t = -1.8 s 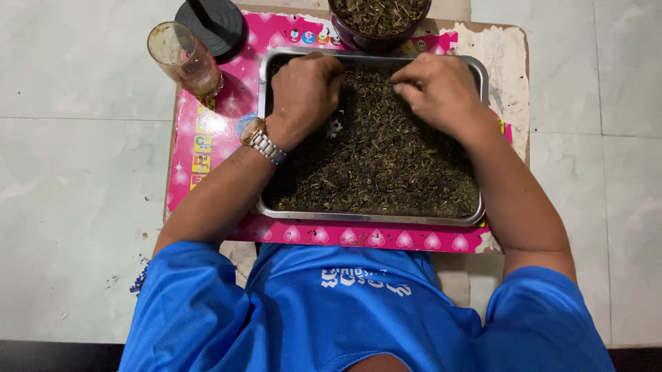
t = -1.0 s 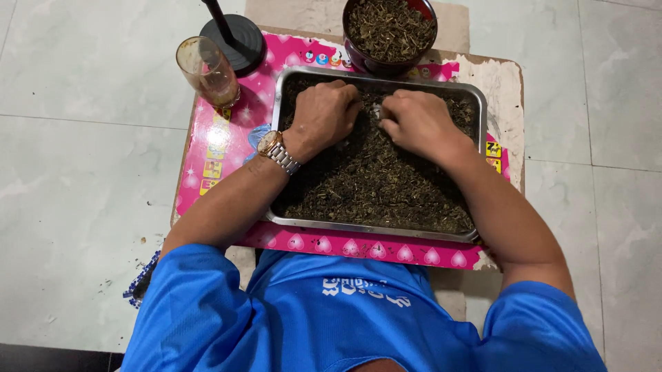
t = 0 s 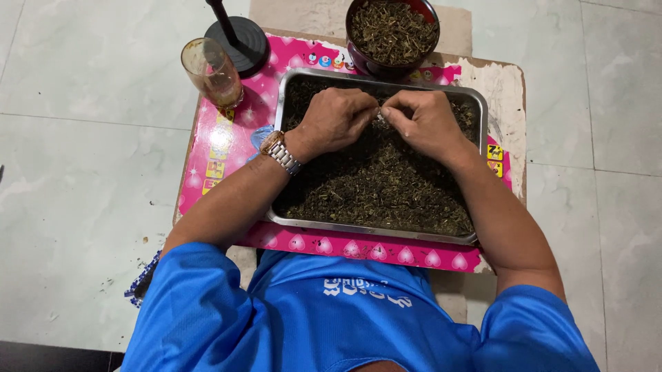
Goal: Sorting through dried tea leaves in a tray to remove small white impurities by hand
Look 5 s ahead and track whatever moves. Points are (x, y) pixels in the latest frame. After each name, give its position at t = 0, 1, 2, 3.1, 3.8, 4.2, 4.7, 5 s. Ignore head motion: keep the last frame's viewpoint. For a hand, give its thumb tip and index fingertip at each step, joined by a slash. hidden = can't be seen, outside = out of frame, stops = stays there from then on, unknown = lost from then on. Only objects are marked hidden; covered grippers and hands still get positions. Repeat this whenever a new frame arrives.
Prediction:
left hand: (374, 110)/(372, 111) (383, 146)/(369, 126) (379, 113)/(385, 108) (367, 112)/(356, 105) (360, 108)/(361, 105) (363, 96)/(361, 94) (352, 116)/(341, 112) (348, 117)/(345, 116)
right hand: (385, 108)/(381, 111) (420, 171)/(433, 133) (405, 108)/(390, 99) (398, 108)/(398, 98) (400, 111)/(399, 103) (397, 116)/(399, 112) (416, 127)/(417, 120) (429, 104)/(423, 94)

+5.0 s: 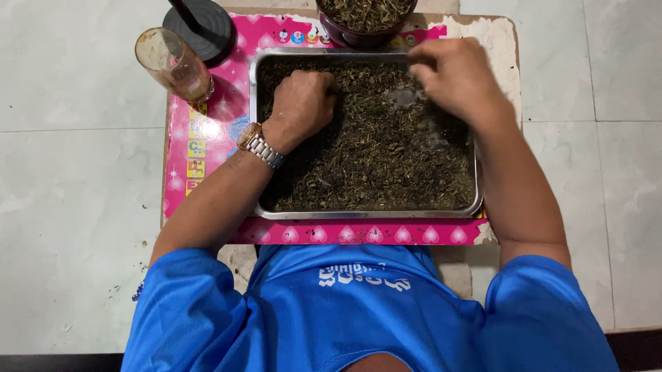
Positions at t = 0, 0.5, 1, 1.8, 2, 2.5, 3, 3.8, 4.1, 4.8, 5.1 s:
left hand: (328, 96)/(325, 95) (327, 96)/(326, 96) (332, 96)/(327, 92) (354, 103)/(352, 106) (343, 100)/(347, 104) (350, 99)/(352, 96) (352, 106)/(351, 100) (352, 104)/(350, 101) (352, 104)/(350, 100) (351, 103)/(348, 102) (361, 121)/(357, 108)
right hand: (413, 73)/(405, 62) (411, 82)/(404, 67) (390, 150)/(372, 121) (369, 117)/(364, 111) (371, 117)/(363, 102) (371, 116)/(375, 112) (371, 122)/(370, 109) (370, 116)/(371, 114) (370, 113)/(371, 111) outside (368, 129)/(370, 116)

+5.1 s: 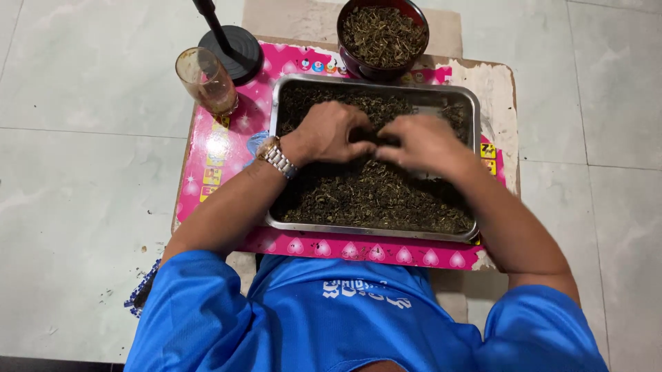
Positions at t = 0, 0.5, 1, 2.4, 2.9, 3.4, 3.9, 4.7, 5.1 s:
left hand: (372, 145)/(369, 133) (370, 139)/(373, 125) (373, 143)/(367, 129) (374, 140)/(371, 139) (374, 126)/(372, 126) (359, 112)/(359, 110) (351, 125)/(352, 114) (376, 135)/(373, 122) (376, 131)/(372, 128)
right hand: (378, 153)/(380, 141) (382, 138)/(380, 133) (382, 141)/(383, 137) (377, 151)/(362, 109) (391, 126)/(373, 88) (407, 74)/(399, 53) (369, 128)/(372, 118) (378, 140)/(380, 136) (379, 132)/(378, 129)

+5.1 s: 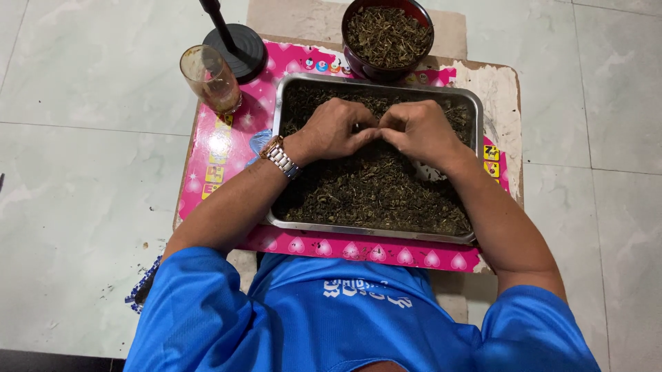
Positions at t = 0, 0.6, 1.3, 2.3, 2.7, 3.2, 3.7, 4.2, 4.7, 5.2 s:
left hand: (379, 131)/(375, 128) (369, 114)/(368, 112) (347, 109)/(347, 111) (351, 123)/(354, 116) (356, 130)/(349, 128) (355, 132)/(350, 128) (352, 127)/(349, 121) (350, 126)/(348, 119) (355, 130)/(354, 124) (357, 138)/(351, 130)
right hand: (382, 132)/(381, 129) (408, 41)/(407, 36) (366, 112)/(364, 107) (368, 129)/(371, 123) (369, 133)/(369, 121) (366, 134)/(368, 129) (364, 132)/(366, 127) (364, 118)/(365, 114) (367, 120)/(366, 118) (370, 122)/(370, 120)

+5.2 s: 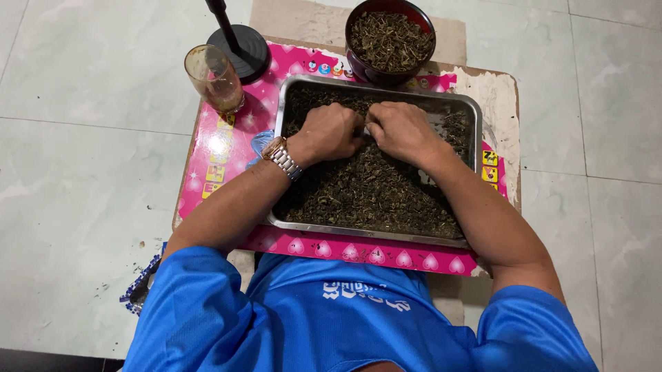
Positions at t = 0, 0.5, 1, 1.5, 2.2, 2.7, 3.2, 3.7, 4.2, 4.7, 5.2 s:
left hand: (360, 141)/(353, 134) (353, 118)/(351, 114) (352, 125)/(351, 126) (367, 148)/(365, 135) (350, 96)/(358, 88) (352, 98)/(354, 101) (359, 96)/(355, 97) (356, 105)/(356, 104) (380, 162)/(383, 132) (331, 201)/(340, 151) (346, 152)/(357, 116)
right hand: (372, 126)/(372, 124) (367, 130)/(370, 122) (368, 141)/(371, 140) (373, 141)/(369, 128) (382, 113)/(378, 107) (376, 115)/(380, 114) (391, 103)/(390, 103) (404, 90)/(397, 81) (373, 153)/(371, 120) (410, 203)/(405, 146) (420, 149)/(416, 102)

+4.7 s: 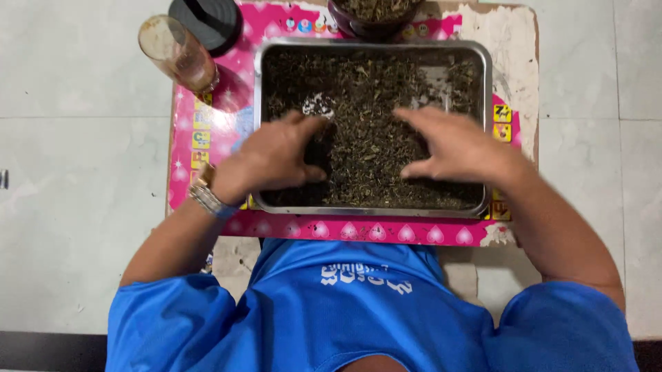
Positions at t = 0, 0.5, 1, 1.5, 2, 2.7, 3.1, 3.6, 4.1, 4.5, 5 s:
left hand: (319, 179)/(325, 123) (331, 124)/(339, 80) (355, 169)/(359, 139) (312, 141)/(315, 131) (311, 141)/(311, 134) (308, 136)/(307, 131) (307, 136)/(307, 132) (293, 97)/(298, 93) (297, 77)/(290, 84) (318, 95)/(304, 95) (350, 8)/(343, 9)
right hand: (405, 176)/(397, 110) (413, 113)/(405, 56) (387, 146)/(366, 119) (364, 97)/(355, 87) (364, 103)/(364, 96) (361, 14)/(375, 4) (340, 86)/(337, 87) (368, 19)/(373, 7) (356, 67)/(355, 54) (374, 110)/(385, 103) (442, 103)/(440, 89)

